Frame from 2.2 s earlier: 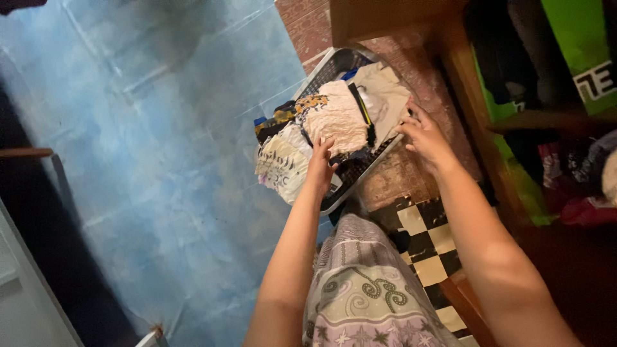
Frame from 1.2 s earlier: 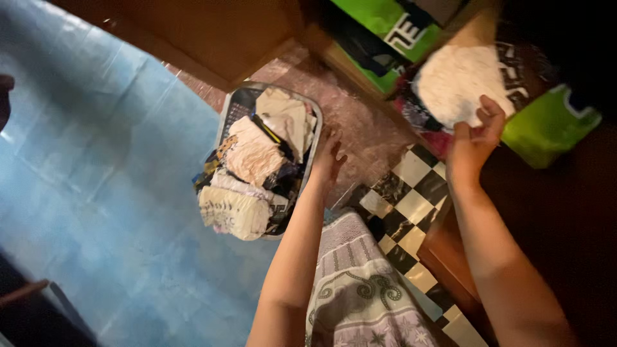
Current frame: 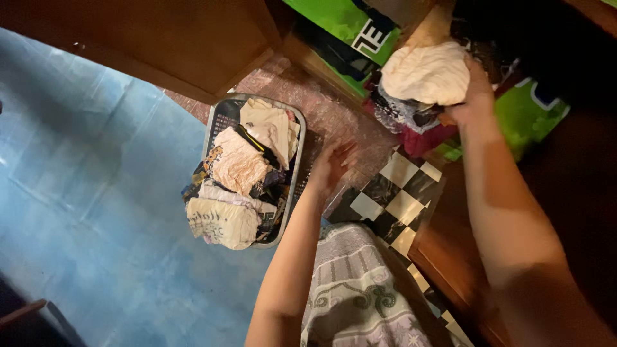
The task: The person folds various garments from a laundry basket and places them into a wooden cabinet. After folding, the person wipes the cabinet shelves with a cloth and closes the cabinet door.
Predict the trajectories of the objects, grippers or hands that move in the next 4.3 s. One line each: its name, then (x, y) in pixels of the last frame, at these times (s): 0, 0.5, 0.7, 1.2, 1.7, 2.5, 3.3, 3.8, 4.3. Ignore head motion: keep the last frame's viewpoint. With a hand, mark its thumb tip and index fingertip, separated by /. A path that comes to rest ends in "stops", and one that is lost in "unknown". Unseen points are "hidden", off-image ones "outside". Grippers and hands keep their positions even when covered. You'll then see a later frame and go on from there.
white garment with brown geometric pattern: (432, 73) (429, 86) (398, 118) (294, 161) (256, 167) (247, 164) stops
purple and white tie-dye garment: hidden hidden (480, 83) (480, 83) (480, 83) (480, 83) (451, 74) (455, 70) (455, 77)
left hand: (337, 139)/(341, 131) (334, 144)/(342, 130) (314, 145)/(330, 143) (258, 196)/(258, 181) (253, 205)/(242, 203) (304, 170)/(295, 161) (367, 136)/(359, 126) (359, 139)/(356, 129) (364, 138)/(367, 127)
right hand: (466, 56)/(452, 53) (464, 91)/(448, 81) (415, 120)/(399, 115) (287, 170)/(282, 163) (297, 173)/(298, 143) (415, 122)/(419, 102) (462, 85)/(466, 94) (471, 79)/(500, 66) (469, 90)/(468, 75)

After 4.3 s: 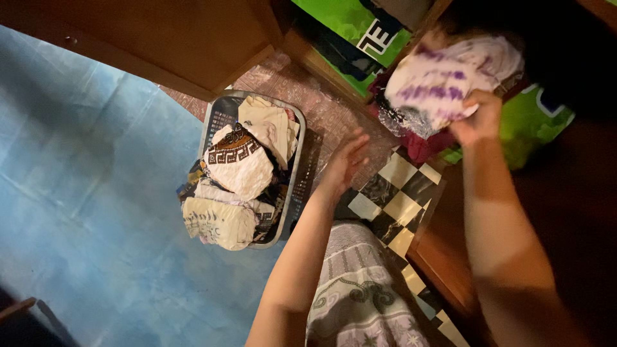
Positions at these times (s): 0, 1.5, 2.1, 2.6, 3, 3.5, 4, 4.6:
purple and white tie-dye garment: (448, 82) (231, 173) stops
orange and olive patterned garment: (452, 129) (452, 129) (452, 129) (455, 111) (453, 108) (445, 119) (367, 171) (266, 173)
left hand: (358, 139)/(361, 128) (229, 203)/(235, 199) (302, 166)/(296, 154) (375, 161)/(363, 148) (367, 160)/(371, 154) (362, 158)/(367, 148) (308, 152)/(340, 143) (248, 205)/(232, 183)
right hand: (462, 95)/(461, 80) (295, 166)/(297, 151) (400, 140)/(405, 130) (472, 137)/(487, 131) (474, 100)/(461, 93) (470, 130)/(456, 119) (406, 190)/(380, 171) (282, 195)/(275, 157)

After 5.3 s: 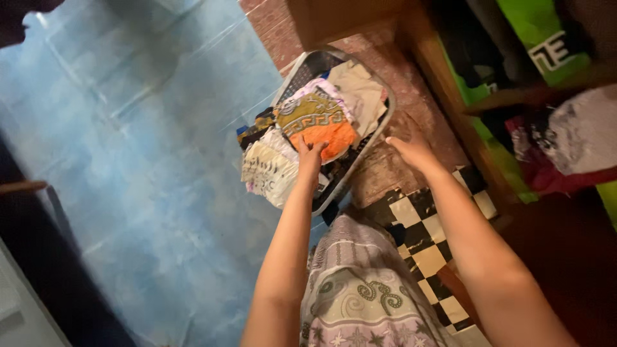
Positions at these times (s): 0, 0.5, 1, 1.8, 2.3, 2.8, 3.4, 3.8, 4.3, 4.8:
speckled white shirt with dark print: (583, 130) (583, 130) (583, 130) (587, 104) (564, 121) (402, 129) (337, 118) (313, 121) stops
left hand: (324, 145)/(301, 136) (402, 131)/(385, 113) (505, 142)/(490, 120) (503, 136)/(494, 120) (473, 127)/(464, 121) (343, 129)/(378, 122) (323, 150)/(300, 154) (341, 145)/(323, 142) (410, 139)/(389, 132) (466, 144)/(449, 133)
right hand: (388, 141)/(403, 111) (506, 145)/(520, 126) (578, 157)/(594, 149) outside (580, 131)/(583, 125) (434, 139)/(422, 119) (376, 123)/(388, 97) (402, 132)/(412, 110) (528, 149)/(539, 136) (576, 159)/(561, 157)

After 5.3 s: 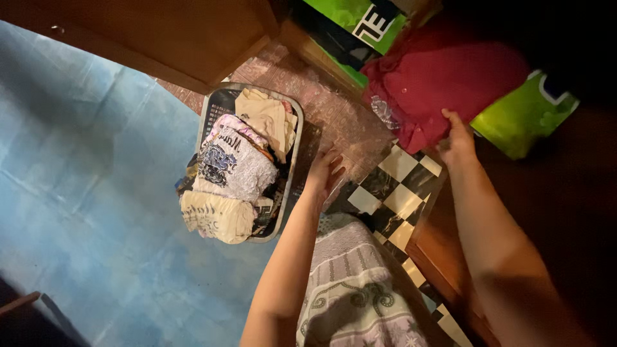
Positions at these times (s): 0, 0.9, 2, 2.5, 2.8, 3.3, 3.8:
maroon garment: (443, 89) (305, 159) (253, 180) (248, 172) (247, 177) (216, 174) (221, 168)
left hand: (336, 150)/(330, 144) (263, 179)/(287, 170) (258, 206)/(244, 199) (255, 186)/(221, 186) (241, 186)/(222, 186) (219, 188)/(191, 198) (237, 186)/(204, 176)
right hand: (443, 109)/(445, 111) (331, 166)/(326, 158) (279, 191)/(271, 165) (268, 166)/(274, 133) (266, 168)/(271, 155) (237, 162)/(227, 130) (252, 177)/(236, 152)

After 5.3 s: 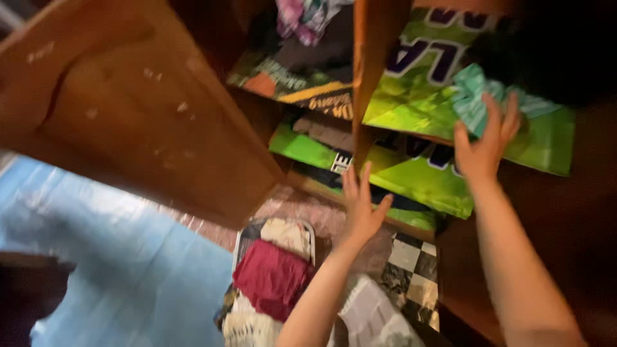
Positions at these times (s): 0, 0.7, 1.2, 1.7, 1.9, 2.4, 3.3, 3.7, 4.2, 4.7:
teal wiping cloth: (484, 98) (513, 111) (547, 77) (448, 109) (496, 118) (431, 103) (553, 57) (485, 43) (417, 29) (393, 68)
left hand: (391, 197)/(366, 163) (452, 110)/(435, 79) (449, 119)/(434, 85) (430, 84)/(415, 62) (430, 86)/(418, 62) (410, 77)/(407, 62) (433, 100)/(422, 81) (429, 88)/(420, 59) (429, 74)/(410, 46) (434, 85)/(409, 49)
right hand: (460, 125)/(485, 102) (478, 128)/(502, 112) (506, 94)/(544, 78) (444, 121)/(448, 99) (497, 133)/(506, 108) (417, 108)/(433, 93) (523, 64)/(568, 41) (475, 32)/(504, 7) (409, 43)/(412, 24) (406, 99)/(410, 82)

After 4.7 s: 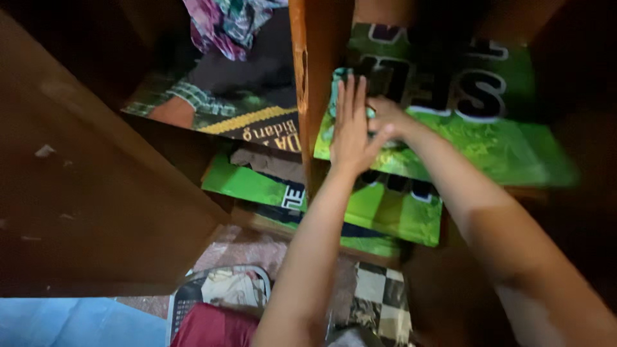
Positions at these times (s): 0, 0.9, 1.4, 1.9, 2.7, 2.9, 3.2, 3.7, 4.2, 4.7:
teal wiping cloth: (342, 92) (528, 133) (525, 63) (476, 92) (392, 141) (406, 168) (475, 171) (434, 147) (444, 233) (506, 344)
left hand: (396, 125)/(360, 77) (420, 148)/(396, 115) (417, 142)/(392, 108) (415, 132)/(385, 87) (380, 121)/(362, 77) (392, 116)/(373, 84) (430, 147)/(401, 105) (431, 143)/(402, 99) (448, 153)/(431, 138) outside/(505, 290)
right hand: (361, 128)/(363, 107) (505, 140)/(533, 123) (507, 54)/(527, 44) (408, 39)/(417, 27) (372, 136)/(370, 115) (402, 177)/(393, 156) (483, 187)/(481, 159) (409, 146)/(409, 129) (430, 230)/(428, 207) (514, 300)/(507, 284)

